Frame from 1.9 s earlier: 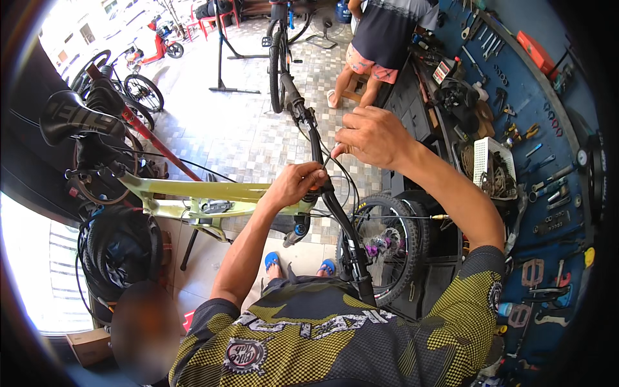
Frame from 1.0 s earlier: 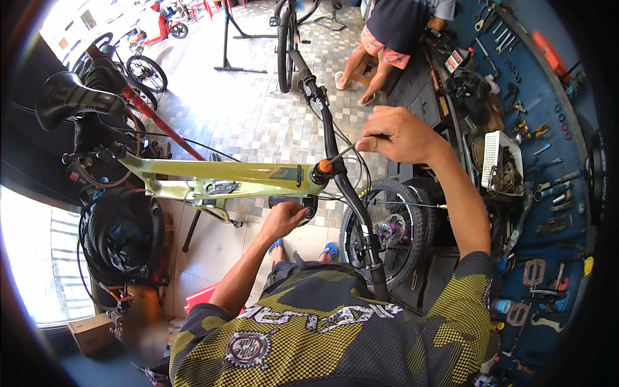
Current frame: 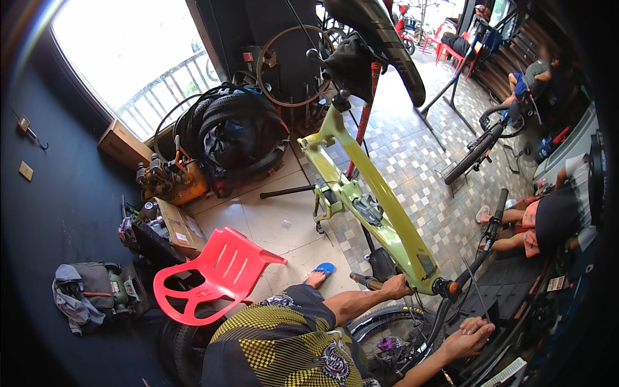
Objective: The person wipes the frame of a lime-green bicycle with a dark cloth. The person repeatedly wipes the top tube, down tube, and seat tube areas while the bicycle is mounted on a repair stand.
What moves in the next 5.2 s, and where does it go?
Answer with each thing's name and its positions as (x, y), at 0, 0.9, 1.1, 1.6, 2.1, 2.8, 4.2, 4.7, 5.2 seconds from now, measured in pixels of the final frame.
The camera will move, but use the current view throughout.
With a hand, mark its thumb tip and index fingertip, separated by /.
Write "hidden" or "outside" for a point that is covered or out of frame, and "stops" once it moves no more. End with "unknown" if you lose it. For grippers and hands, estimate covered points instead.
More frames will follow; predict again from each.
long metal hex key: (477, 290) (482, 304) (467, 383) hidden hidden hidden hidden hidden hidden
purple-gray cloth: hidden hidden hidden hidden outside outside (395, 290) (390, 289) (390, 293)
left hand: (410, 291)/(407, 284) (393, 286)/(396, 277) (347, 269)/(350, 266) (389, 291)/(372, 297) (354, 328)/(347, 322) (357, 340)/(362, 336) (388, 291)/(398, 288) (385, 279)/(386, 275) (387, 283)/(381, 281)
right hand: (494, 324)/(477, 327) (491, 349)/(479, 348) outside outside outside unknown

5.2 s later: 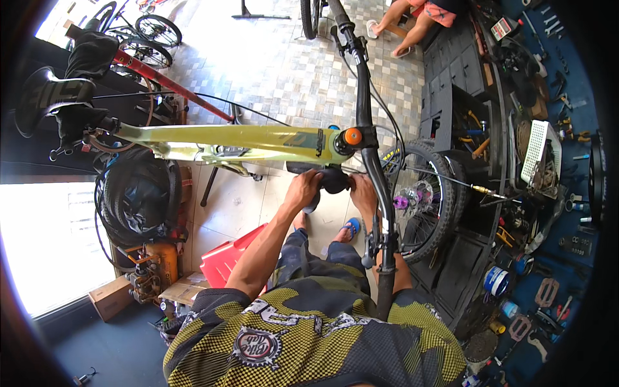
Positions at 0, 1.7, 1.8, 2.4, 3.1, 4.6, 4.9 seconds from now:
purple-gray cloth: (331, 181) (334, 145) (332, 142) (333, 157) (339, 160) (356, 239) (300, 247)
left hand: (320, 175)/(316, 178) (318, 143)/(315, 133) (321, 142)/(318, 131) (316, 155)/(315, 154) (318, 153)/(317, 154) (288, 213)/(290, 213) (309, 235)/(321, 226)
right hand: (349, 180)/(348, 176) (341, 142)/(342, 140) (338, 142)/(339, 139) (353, 168)/(352, 161) (357, 165)/(353, 160) (363, 230)/(362, 226) (301, 266)/(301, 235)

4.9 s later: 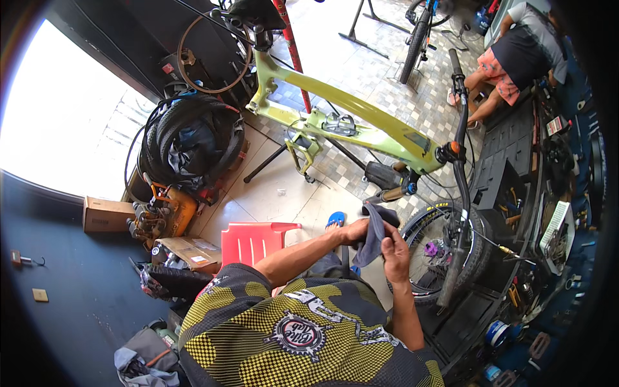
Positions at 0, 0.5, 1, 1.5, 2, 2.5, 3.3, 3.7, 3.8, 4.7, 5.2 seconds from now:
purple-gray cloth: (374, 232) (395, 289) (363, 283) (373, 288) (484, 305) (519, 287) (531, 286) stops
blue and white grease tub: (498, 333) (498, 333) (498, 333) (498, 333) (498, 333) (498, 333) (498, 333) (499, 332) (499, 331) (525, 323) (530, 328)
left hand: (382, 227)/(389, 226) (407, 283)/(415, 265) (374, 270)/(379, 249) (378, 257)/(392, 289) (412, 306)/(410, 306) (433, 312)/(430, 308) (433, 300)/(430, 296) (437, 300)/(432, 295) (438, 301)/(433, 295) (424, 300)/(419, 292) (425, 303)/(419, 295)
right hand: (383, 241)/(384, 220) (379, 279)/(392, 264) (371, 266)/(365, 263) (382, 279)/(389, 275) (491, 298)/(498, 302) (511, 289)/(514, 287) (516, 313)/(527, 322) (492, 327)/(502, 347) (493, 324)/(504, 344) (524, 318)/(530, 332) (491, 322)/(501, 326)

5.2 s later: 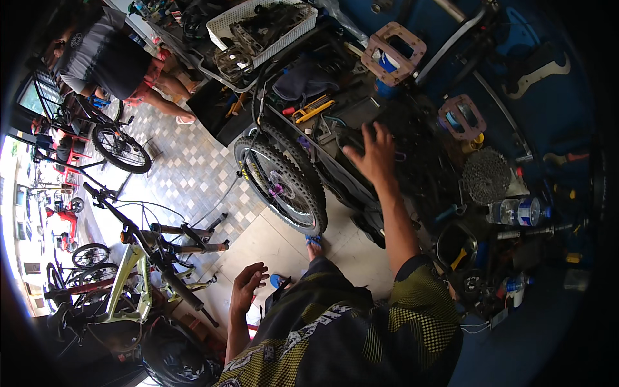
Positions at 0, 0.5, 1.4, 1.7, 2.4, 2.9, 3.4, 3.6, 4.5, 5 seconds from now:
dark gray-green rag: (350, 140) (355, 138) (252, 287) (220, 317) (188, 342) (153, 324) (159, 319) (164, 321) (172, 325) (154, 311)
left hand: (259, 273)/(262, 265) (263, 276)/(266, 269) (242, 294)/(246, 291) (215, 323)/(214, 318) (176, 348)/(175, 348) (162, 338)/(158, 336) (163, 348)/(160, 344) (170, 362)/(168, 358) (172, 367)/(171, 363) (172, 367)/(172, 362)
right hand: (350, 146)/(367, 124) (363, 145)/(364, 135) (252, 303)/(245, 278) (224, 323)/(220, 317) (186, 344)/(189, 340) (139, 316)/(142, 324) (147, 315)/(150, 317) (159, 324)/(157, 319) (164, 324)/(161, 320) (156, 322)/(150, 313)

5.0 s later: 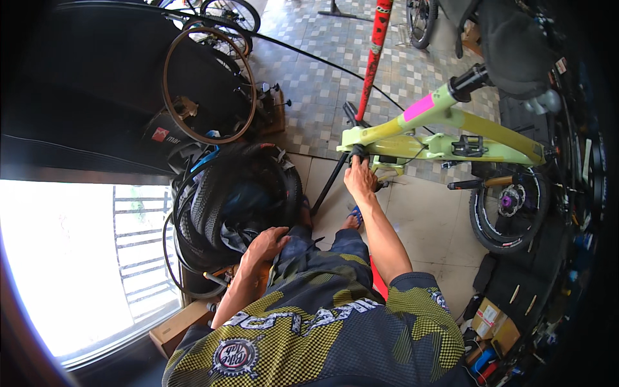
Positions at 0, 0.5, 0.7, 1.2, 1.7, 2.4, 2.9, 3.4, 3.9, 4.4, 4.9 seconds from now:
dark gray-green rag: (359, 155) (350, 167) (355, 164) (367, 168) (350, 169) (352, 162) (357, 166) (371, 174) (349, 167) (345, 169) (305, 170)
left hand: (288, 239)/(286, 229) (268, 215)/(268, 207) (260, 211)/(260, 203) (266, 204)/(267, 198) (264, 207)/(265, 200) (261, 203)/(263, 197) (259, 206)/(261, 201) (257, 213)/(258, 208) (256, 208)/(258, 203) (256, 206)/(258, 201) (256, 203)/(258, 197)
right hand: (349, 168)/(356, 152) (361, 150)/(360, 148) (374, 150)/(366, 144) (357, 179)/(364, 169) (361, 152)/(364, 152) (352, 149)/(379, 153) (367, 149)/(385, 149) (380, 165)/(389, 163) (361, 160)/(360, 150) (361, 158)/(358, 151) (317, 158)/(310, 158)

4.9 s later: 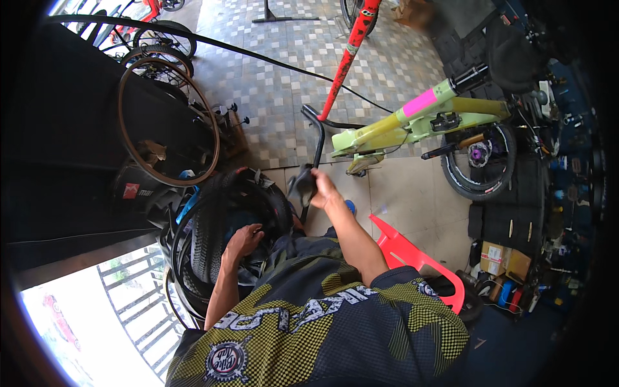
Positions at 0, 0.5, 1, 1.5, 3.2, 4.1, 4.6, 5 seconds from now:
dark gray-green rag: (302, 185) (351, 183) (368, 155) (333, 195) (326, 173) (359, 159) (344, 193) (337, 177)
left hand: (262, 233)/(260, 226) (274, 232)/(271, 225) (273, 233)/(272, 225) (294, 220)/(294, 205) (292, 209)/(290, 206) (280, 208)/(279, 204) (271, 217)/(269, 212) (275, 212)/(273, 208)
right hand: (310, 169)/(303, 171) (362, 165)/(359, 161) (362, 169)/(367, 155) (341, 195)/(338, 194) (345, 153)/(358, 149) (350, 176)/(356, 153) (340, 169)/(351, 148) (358, 166)/(353, 159)

